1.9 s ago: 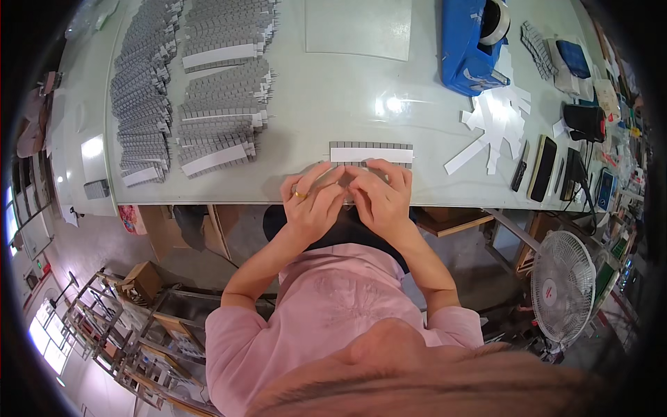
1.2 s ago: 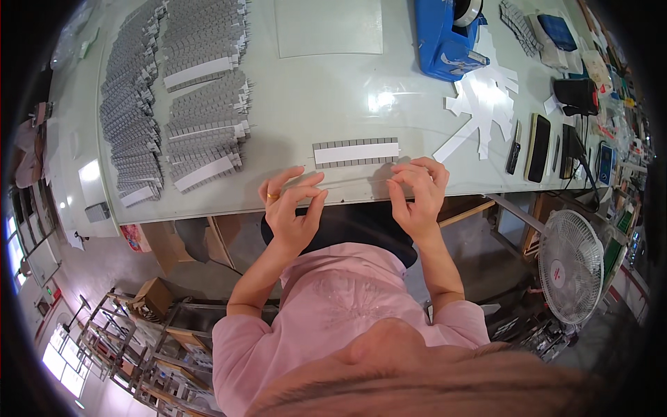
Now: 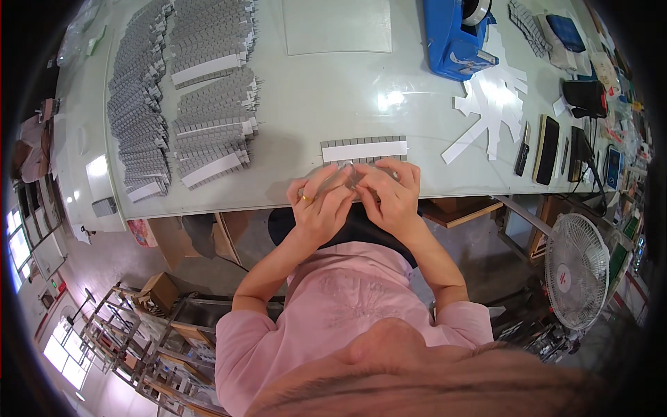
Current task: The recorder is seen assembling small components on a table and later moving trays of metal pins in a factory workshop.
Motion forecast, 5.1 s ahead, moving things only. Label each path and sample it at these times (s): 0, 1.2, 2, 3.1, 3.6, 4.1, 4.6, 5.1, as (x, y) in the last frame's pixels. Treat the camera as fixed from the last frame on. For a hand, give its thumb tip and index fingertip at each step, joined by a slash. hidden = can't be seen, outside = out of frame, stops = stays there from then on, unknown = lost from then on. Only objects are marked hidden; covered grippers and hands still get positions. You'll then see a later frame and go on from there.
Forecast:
gray segmented strip with white backing: (364, 150) (364, 150) (364, 150) (364, 150) (364, 150) (359, 150) (221, 177) (212, 176)
left hand: (349, 189)/(344, 197) (330, 172)/(320, 175) (333, 162)/(324, 167) (315, 177)/(310, 168) (322, 181)/(325, 162) (366, 185)/(359, 151) (221, 188)/(218, 172) (120, 198)/(108, 203)
right hand: (359, 185)/(364, 181) (401, 167)/(408, 167) (398, 157)/(409, 159) (415, 163)/(417, 150) (351, 190)/(349, 163) (428, 183)/(434, 158) (427, 180)/(430, 155) (406, 180)/(406, 154)

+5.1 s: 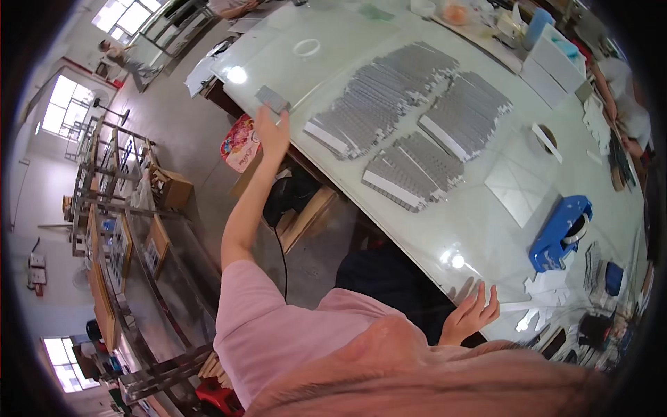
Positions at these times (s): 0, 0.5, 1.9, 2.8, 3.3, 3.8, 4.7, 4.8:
clear square plate: (523, 188) (523, 188) (523, 188) (490, 237) (479, 275) (479, 288) (466, 283) (464, 282)
clear square plate: (275, 98) (269, 99) (293, 105) (437, 149) (478, 208) (500, 241) (494, 229) (496, 229)
stack of gray segmented strips: (272, 100) (268, 102) (283, 110) (433, 152) (474, 208) (495, 242) (497, 230) (497, 230)
left hand: (285, 114)/(272, 103) (258, 112)/(259, 118) (259, 124)/(267, 119) (388, 153)/(397, 150) (435, 208)/(441, 203) (465, 251)/(468, 243) (447, 298)/(444, 308) (445, 292)/(444, 303)
right hand: (473, 297)/(484, 283) (473, 289)/(483, 273) (509, 223)/(530, 213) (527, 237)/(534, 225) (502, 283)/(512, 276) (520, 277)/(517, 263) (535, 236)/(524, 224) (535, 234)/(524, 223)

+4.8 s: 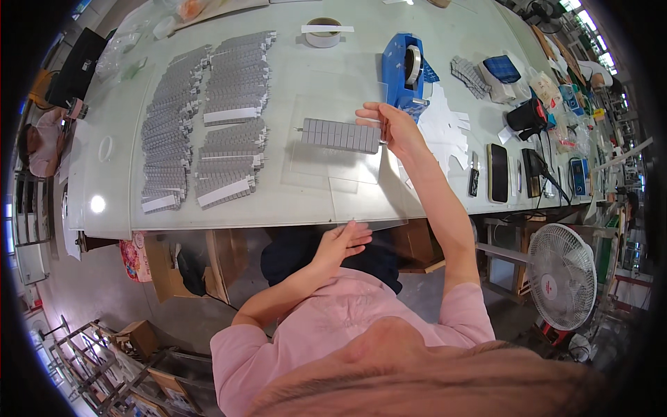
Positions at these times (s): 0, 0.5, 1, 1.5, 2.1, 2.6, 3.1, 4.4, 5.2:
clear square plate: (365, 196) (330, 208) (324, 218) (243, 238) (125, 238) (116, 210) (115, 207) (111, 202) (111, 202)
clear square plate: (340, 136) (340, 137) (337, 133) (334, 101) (326, 98) (323, 74) (325, 76) (320, 66) (320, 66)
stack of gray segmented strips: (341, 136) (344, 139) (345, 134) (351, 94) (342, 96) (333, 78) (334, 83) (321, 83) (319, 85)
left hand: (352, 220)/(364, 226) (315, 238)/(323, 233) (303, 244)/(310, 245) (213, 262)/(222, 264) (119, 260)/(122, 258) (112, 236)/(119, 235) (110, 229)/(110, 249) (298, 63)/(303, 59) (310, 77)/(311, 69)
right hand: (383, 105)/(365, 106) (383, 110)/(366, 112) (378, 106)/(364, 107) (383, 74)/(369, 75) (369, 74)/(359, 74) (358, 51)/(346, 55) (357, 53)/(346, 57) (329, 73)/(330, 61) (332, 80)/(331, 66)

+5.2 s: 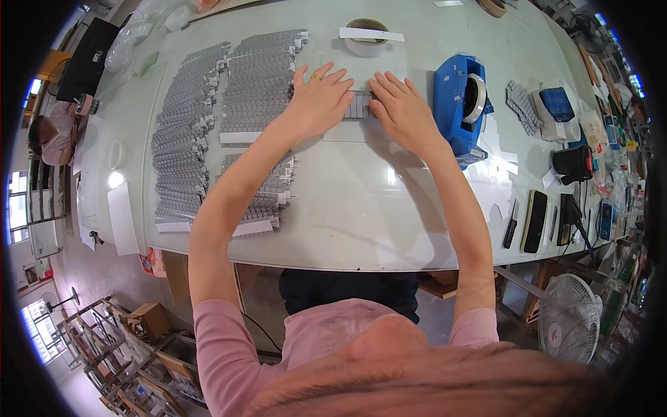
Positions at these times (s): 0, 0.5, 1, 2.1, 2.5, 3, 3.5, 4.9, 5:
stack of gray segmented strips: (359, 105) (363, 121) (363, 127) (367, 142) (368, 148) (370, 152) stops
left hand: (348, 95)/(349, 83) (350, 114)/(351, 96) (342, 117)/(346, 100) (320, 143)/(327, 118) (309, 154)/(317, 128) (302, 177)/(308, 147) (303, 191)/(308, 160) (347, 254)/(355, 237) (347, 253)/(355, 237)
right hand: (375, 102)/(374, 83) (376, 125)/(378, 95) (376, 132)/(377, 101) (367, 160)/(370, 122) (366, 172)/(370, 134) unknown

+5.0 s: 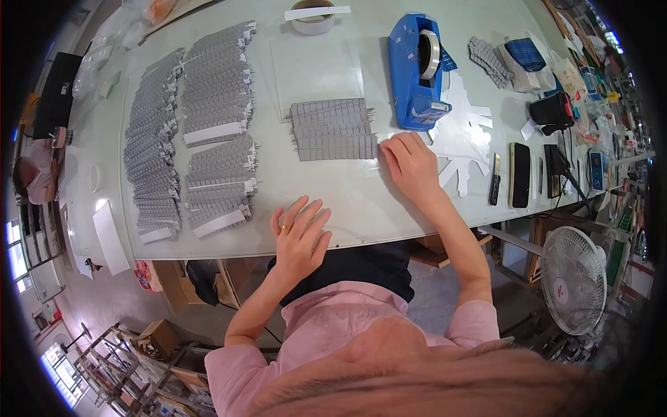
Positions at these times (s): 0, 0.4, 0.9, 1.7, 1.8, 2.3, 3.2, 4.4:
gray segmented strip: (337, 148) (377, 179) (348, 197) stops
white paper strip: (446, 174) (446, 174) (436, 193) (360, 202) (347, 199) (338, 197) (333, 196) (330, 196)
left hand: (323, 232)/(328, 214) (339, 212)/(337, 185) (329, 221)/(331, 194) (307, 230)/(301, 208) (307, 230)/(301, 209) (308, 233)/(301, 210) (307, 232)/(301, 209) (333, 234)/(330, 214)
right hand: (388, 151)/(389, 147) (422, 191)/(423, 188) (424, 222)/(436, 203) (381, 196)/(383, 189) (368, 194)/(371, 188) (357, 192)/(361, 187) (375, 190)/(376, 182) (347, 218)/(342, 208)

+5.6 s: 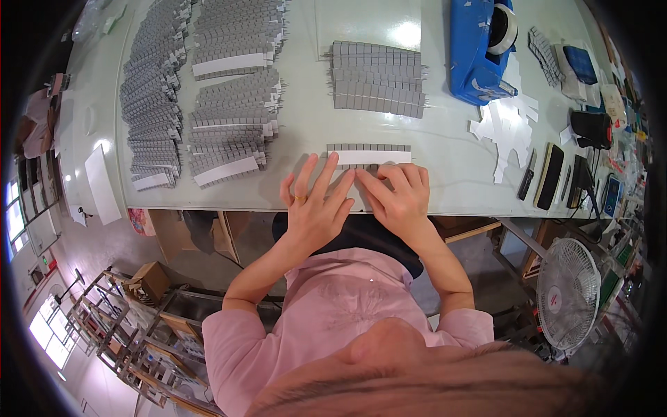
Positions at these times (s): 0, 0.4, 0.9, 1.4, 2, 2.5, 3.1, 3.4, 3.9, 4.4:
small piece of clear tape: hidden hidden hidden hidden (490, 142) (491, 144) (481, 168) (415, 199) (399, 202) (366, 169)
small piece of clear tape: hidden hidden hidden hidden hidden (493, 88) (467, 98) (349, 191) (331, 209) (353, 165)
left hand: (347, 198)/(349, 175) (334, 196)/(337, 173) unknown
right hand: (367, 182)/(364, 173) (357, 185)/(349, 171) (351, 184)/(342, 171) (485, 110)/(496, 99) (488, 151)/(490, 149) (487, 152)/(490, 152) (481, 173)/(485, 171) (420, 211)/(419, 202) (401, 205)/(408, 202) (368, 190)/(371, 185)

